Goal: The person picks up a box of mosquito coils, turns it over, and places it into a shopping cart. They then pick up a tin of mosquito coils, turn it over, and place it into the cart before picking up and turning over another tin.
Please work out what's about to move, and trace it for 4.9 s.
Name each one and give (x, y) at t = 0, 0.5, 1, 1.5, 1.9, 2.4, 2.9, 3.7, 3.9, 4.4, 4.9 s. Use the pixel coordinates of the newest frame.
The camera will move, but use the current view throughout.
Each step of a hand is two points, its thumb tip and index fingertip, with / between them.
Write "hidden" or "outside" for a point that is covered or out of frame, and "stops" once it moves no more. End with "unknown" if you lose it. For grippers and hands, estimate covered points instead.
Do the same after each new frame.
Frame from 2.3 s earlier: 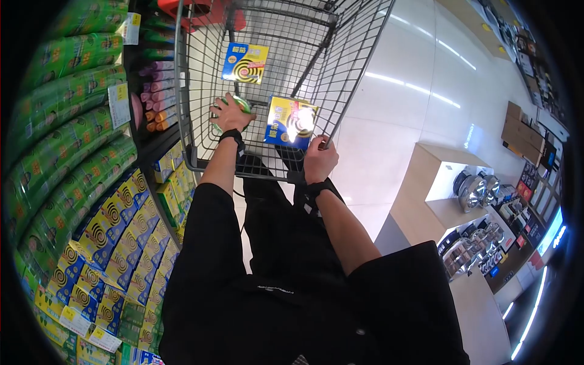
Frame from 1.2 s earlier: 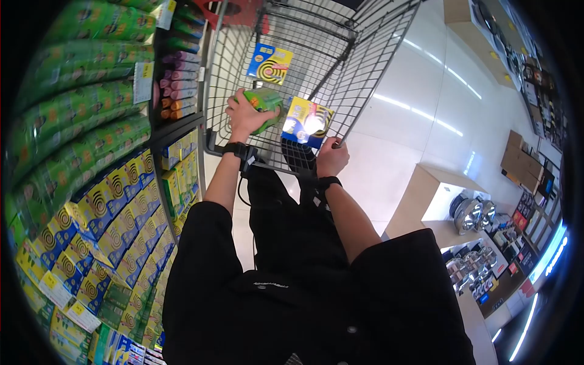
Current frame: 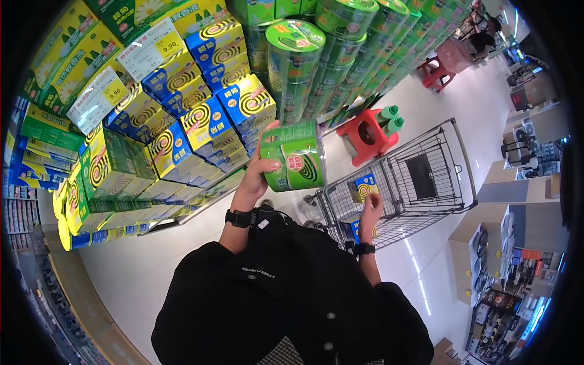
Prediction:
green round mosquito coil tin: (292, 157) (260, 148) (282, 98) (276, 42) (285, 24) (298, 16) stops
left hand: (275, 165)/(277, 124) (231, 144)/(241, 108) (231, 113)/(230, 70) (269, 45)/(240, 12) (288, 28)/outside (307, 24)/outside (294, 36)/(262, 13) (267, 160)/(265, 156) (275, 173)/(274, 170) (307, 211)/(306, 208) (307, 209)/(307, 206)
right hand: (366, 198)/(374, 193) (262, 168)/(289, 118) (322, 106)/(296, 90) (300, 63)/(292, 52) (314, 42)/(299, 42) (308, 58)/(320, 47) (331, 122)/(334, 117) (347, 214)/(348, 214) (355, 222)/(357, 224) (356, 224)/(373, 215) (354, 229)/(376, 211)

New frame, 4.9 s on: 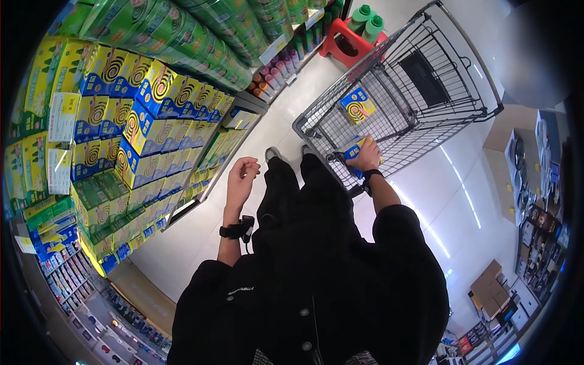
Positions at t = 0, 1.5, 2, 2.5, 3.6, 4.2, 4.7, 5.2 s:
blue and yellow mosquito coil box: (361, 155) (128, 229) (123, 264) (130, 213) (129, 200) (136, 174) (127, 171) (119, 168)
left hand: (256, 166)/(256, 161) (141, 233)/(135, 209) (135, 271)/(127, 245) (125, 247)/(122, 219) (121, 239)/(118, 209) (125, 201)/(131, 185) (119, 205)/(127, 193) (118, 203)/(134, 178)
right hand: (349, 162)/(371, 134) (121, 262)/(97, 234) (119, 286)/(100, 281) unknown

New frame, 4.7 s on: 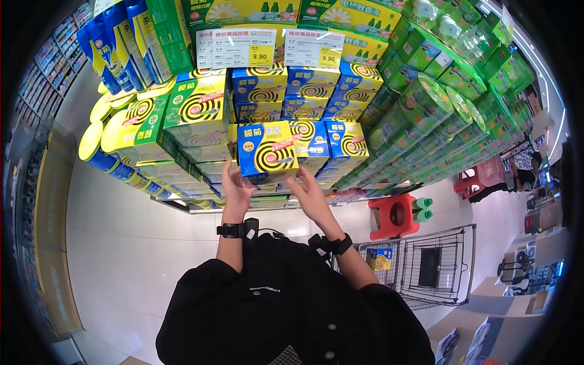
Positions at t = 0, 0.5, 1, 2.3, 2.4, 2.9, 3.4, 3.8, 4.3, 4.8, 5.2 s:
blue and yellow mosquito coil box: (267, 150) (260, 136) (259, 130) stops
blue and yellow mosquito coil box: (380, 259) (380, 259) (380, 259) (380, 259) (380, 259) (375, 260) (375, 259) (376, 260) (381, 266) (397, 275) (393, 246)
left hand: (231, 160)/(249, 163) (238, 158)/(273, 166) (241, 159)/(267, 160) (338, 211)/(339, 216) (337, 217)/(339, 222) (333, 233)/(333, 236) (337, 240)/(337, 242) (323, 246)/(325, 247) (325, 244)/(328, 245) (312, 234)/(318, 236) (301, 222)/(309, 224)
right hand: (289, 181)/(296, 165) (285, 176)/(293, 153) (322, 221)/(322, 213) (383, 266)/(394, 265) (385, 263)/(397, 261) (375, 262)/(394, 255) (377, 263)/(396, 255) (377, 261)/(395, 257) (394, 269)/(387, 273) (412, 282)/(402, 275) (405, 265)/(400, 250)

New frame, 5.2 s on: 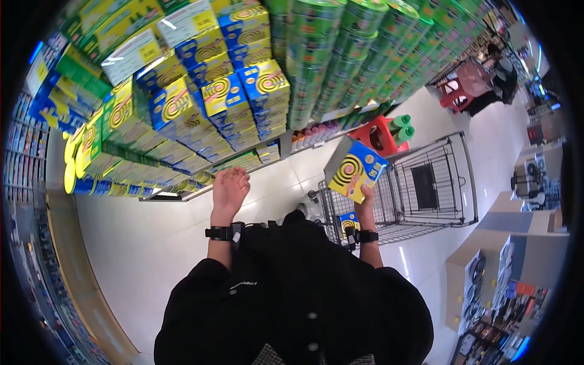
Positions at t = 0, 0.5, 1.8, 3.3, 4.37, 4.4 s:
blue and yellow mosquito coil box: (355, 169) (227, 172) (200, 230) (197, 253) (222, 268) (222, 268)
left hand: (227, 169)/(237, 168) (195, 174)/(226, 162) (173, 209)/(200, 202) (169, 242)/(191, 233) (183, 263)/(201, 230) (182, 260)/(201, 230)
right hand: (363, 185)/(358, 171) (246, 210)/(245, 144) (203, 276)/(235, 225) (206, 279)/(221, 249) (248, 278)/(241, 256) (249, 279)/(241, 256)

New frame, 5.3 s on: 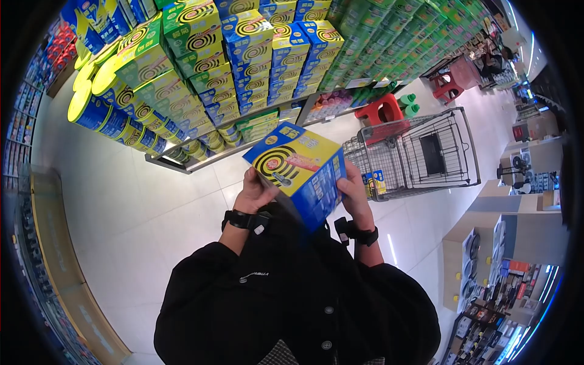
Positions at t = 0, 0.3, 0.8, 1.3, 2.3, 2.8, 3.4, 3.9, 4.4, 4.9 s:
blue and yellow mosquito coil box: (297, 173) (297, 152) (328, 141) (345, 109) (345, 92) (359, 80) (326, 68) (313, 28) (307, 31) (293, 27)
left hand: (246, 170)/(282, 151) (266, 173)/(277, 140) (314, 172)/(295, 111) (325, 96)/(312, 71) (322, 82)/(329, 83) (344, 65)/(335, 62) (285, 56)/(306, 57) (306, 27)/(285, 15) (304, 45)/(281, 30) (289, 58)/(291, 60)
right hand: (338, 183)/(322, 157) (343, 157)/(331, 145) (371, 135)/(342, 133) (389, 100)/(360, 93) (375, 74)/(362, 79) (384, 70)/(368, 66) (355, 46)/(334, 50) (345, 31)/(327, 39) (334, 33)/(321, 41) (312, 27)/(310, 36)

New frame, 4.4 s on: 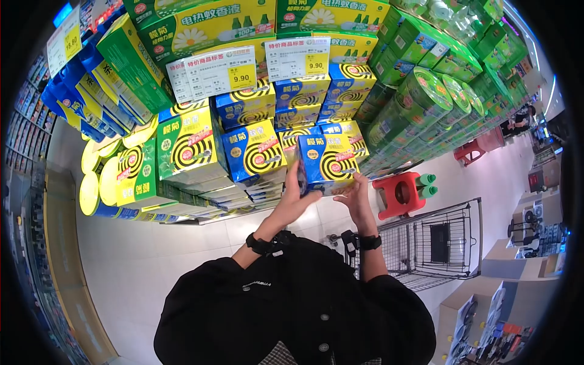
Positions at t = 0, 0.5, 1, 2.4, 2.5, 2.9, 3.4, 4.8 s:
blue and yellow mosquito coil box: (328, 161) (313, 144) (306, 143) stops
blue and yellow mosquito coil box: (378, 270) (378, 270) (378, 270) (378, 272) (381, 271) (377, 272) (379, 265) (369, 158)
left hand: (319, 194)/(297, 161) (301, 205)/(304, 197) (299, 195)/(305, 193) (379, 238)/(373, 240) (376, 242)/(370, 244) (364, 256)/(359, 259) (355, 250)/(353, 252) (350, 168)/(360, 167)
right hand: (357, 172)/(341, 171) (333, 155)/(331, 159) (321, 156)/(325, 156) (376, 264)/(374, 275) (377, 264)/(378, 277) (371, 264)/(381, 282) (382, 261)/(385, 279) (365, 176)/(398, 153)

